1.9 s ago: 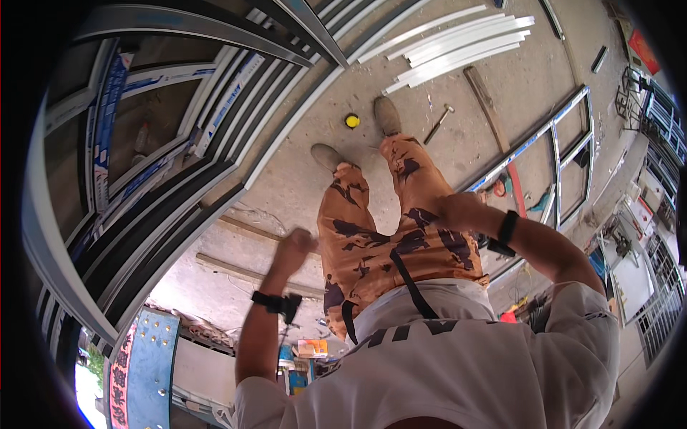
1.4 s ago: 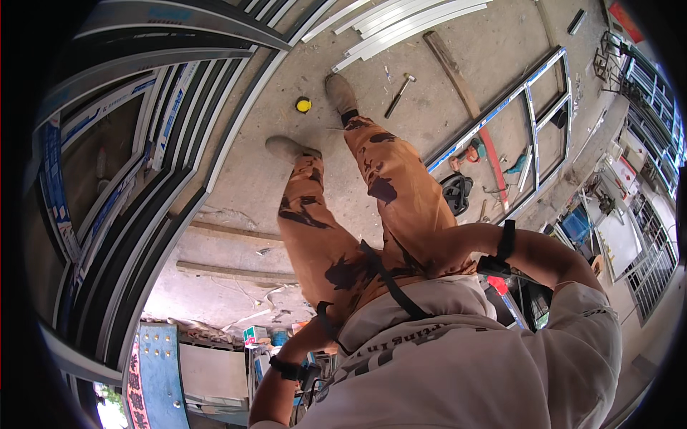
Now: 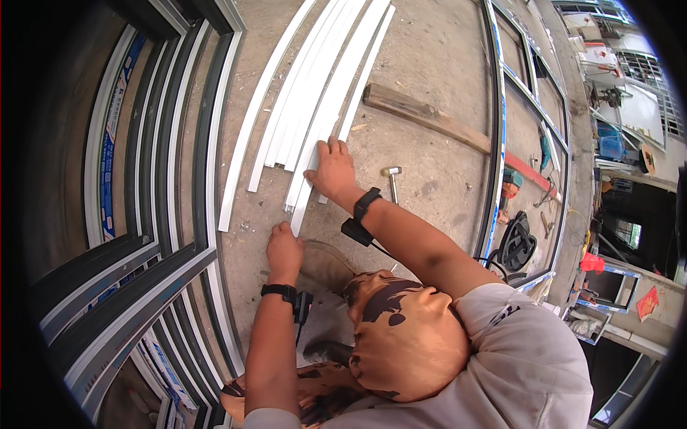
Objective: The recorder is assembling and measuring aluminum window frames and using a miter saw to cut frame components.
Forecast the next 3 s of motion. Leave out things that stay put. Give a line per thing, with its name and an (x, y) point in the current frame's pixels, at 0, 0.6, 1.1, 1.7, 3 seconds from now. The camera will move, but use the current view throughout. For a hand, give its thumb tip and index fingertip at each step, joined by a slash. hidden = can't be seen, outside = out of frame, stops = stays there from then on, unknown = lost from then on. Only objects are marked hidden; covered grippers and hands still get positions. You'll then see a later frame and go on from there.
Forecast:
white aluminum strip: (336, 97) (343, 114) (338, 158) (272, 150) (306, 170)
left hand: (305, 240)/(290, 228) (314, 241)/(304, 231) (331, 243)/(317, 231) (293, 255)/(281, 250) (291, 259)/(292, 265)
right hand: (316, 170)/(332, 139) (324, 148)/(336, 145) (337, 150)/(338, 143) (336, 150)/(359, 137) (312, 144)/(310, 150)

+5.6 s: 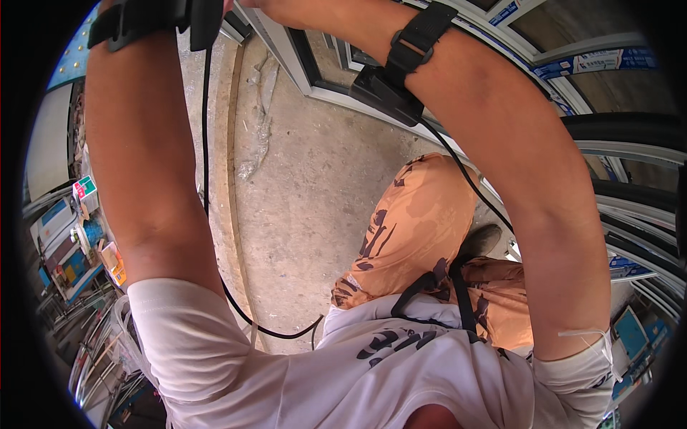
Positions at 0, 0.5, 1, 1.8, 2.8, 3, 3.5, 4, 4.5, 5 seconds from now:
white aluminum strip: (268, 30) (282, 48) outside hidden hidden hidden hidden hidden hidden hidden
right hand: outside (282, 8)/outside (285, 10)/outside unknown

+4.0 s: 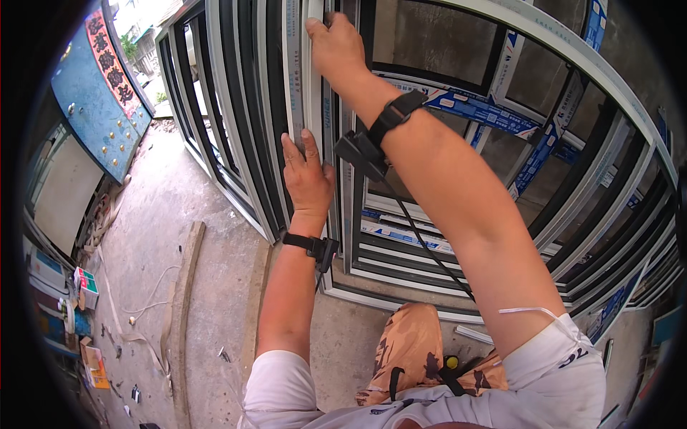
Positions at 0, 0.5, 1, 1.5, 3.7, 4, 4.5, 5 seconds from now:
white aluminum strip: (312, 107) (320, 78) (334, 72) (316, 73) (359, 264) (325, 274) (323, 269) (316, 169)
gray and white aluminum window frame: (462, 177) (460, 165) (458, 158) (463, 166) hidden hidden hidden (443, 211)
left hand: (324, 163)/(309, 129) (330, 133)/(310, 93) (326, 127)/(312, 86) (321, 129)/(306, 89) (357, 249)/(336, 233) (340, 282)/(320, 282) (340, 283)/(326, 279) (321, 224)/(310, 202)
right hand: (308, 24)/(330, 11) (316, 22)/(328, 24) (317, 8)/(329, 10) (307, 17)/(325, 21) (349, 234)/(361, 225) (326, 251)/(337, 244) (329, 248)/(341, 236) (319, 225)/(335, 211)

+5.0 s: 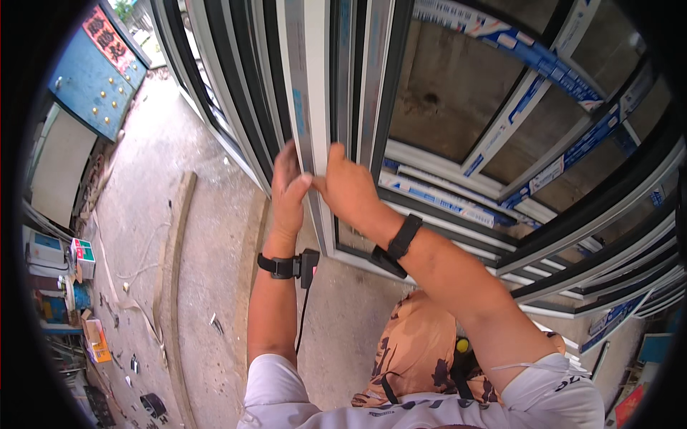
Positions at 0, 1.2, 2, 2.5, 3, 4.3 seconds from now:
white aluminum strip: (318, 107) (309, 38) (299, 92) (299, 92) hidden hidden
white aluminum strip: (547, 313) (547, 313) (547, 313) (547, 313) (547, 313) (565, 276)
gray and white aluminum window frame: (472, 172) (504, 133) (510, 146) (486, 194) stops
left hand: (317, 181)/(305, 149) (326, 99)/(298, 91) unknown
right hand: (315, 182)/(338, 163) outside unknown

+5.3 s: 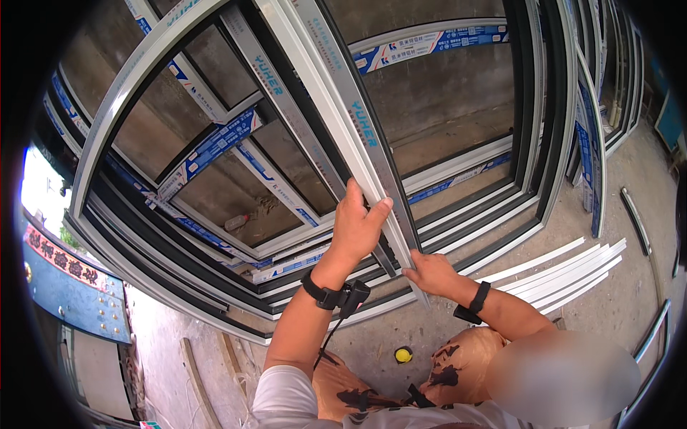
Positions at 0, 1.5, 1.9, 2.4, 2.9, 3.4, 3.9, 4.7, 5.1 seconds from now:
white aluminum strip: (349, 139) (394, 248) (400, 245) (401, 259) (402, 273) (417, 264) (359, 124) (322, 99) (321, 79)
gray and white aluminum window frame: (236, 182) (303, 256) (303, 247) (298, 257) (294, 266) (291, 273) (246, 180) stops
left hand: (390, 198)/(376, 184) (386, 242)/(380, 226) (389, 240)/(381, 225) unknown
right hand: (411, 271)/(421, 261) (430, 272)/(437, 257) (433, 294)/(434, 276) (435, 309)/(437, 296) (427, 306)/(430, 295) (438, 287)/(439, 274) (407, 201)/(415, 153) (363, 119)/(374, 59) (364, 124)/(371, 67)

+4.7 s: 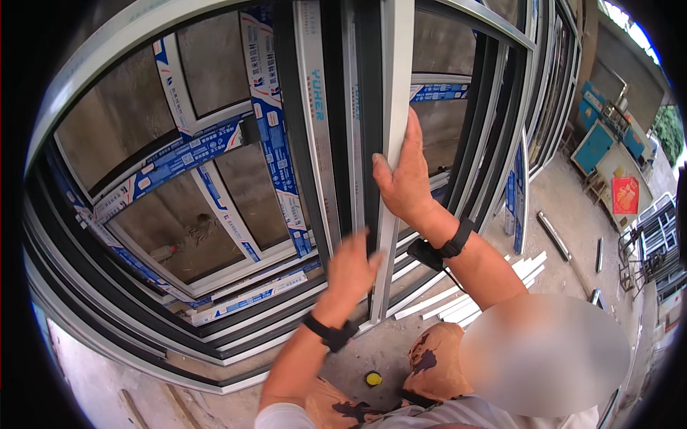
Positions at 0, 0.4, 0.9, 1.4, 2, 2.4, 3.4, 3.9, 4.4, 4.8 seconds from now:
white aluminum strip: (396, 134) (394, 122) (406, 129) (399, 132) (474, 232) (604, 297) hidden hidden hidden hidden
gray and white aluminum window frame: (204, 204) (204, 204) (254, 221) (233, 205) (215, 255) (208, 250) hidden hidden hidden hidden
left hand: (384, 257)/(371, 237) outside outside outside (314, 51)/(317, 21) (304, 59)/(304, 31) outside unknown
right hand: (383, 154)/(417, 104) (384, 159)/(415, 111) (392, 157)/(421, 111) (387, 162)/(414, 113) (483, 265)/(485, 229) (603, 325)/(603, 311) unknown

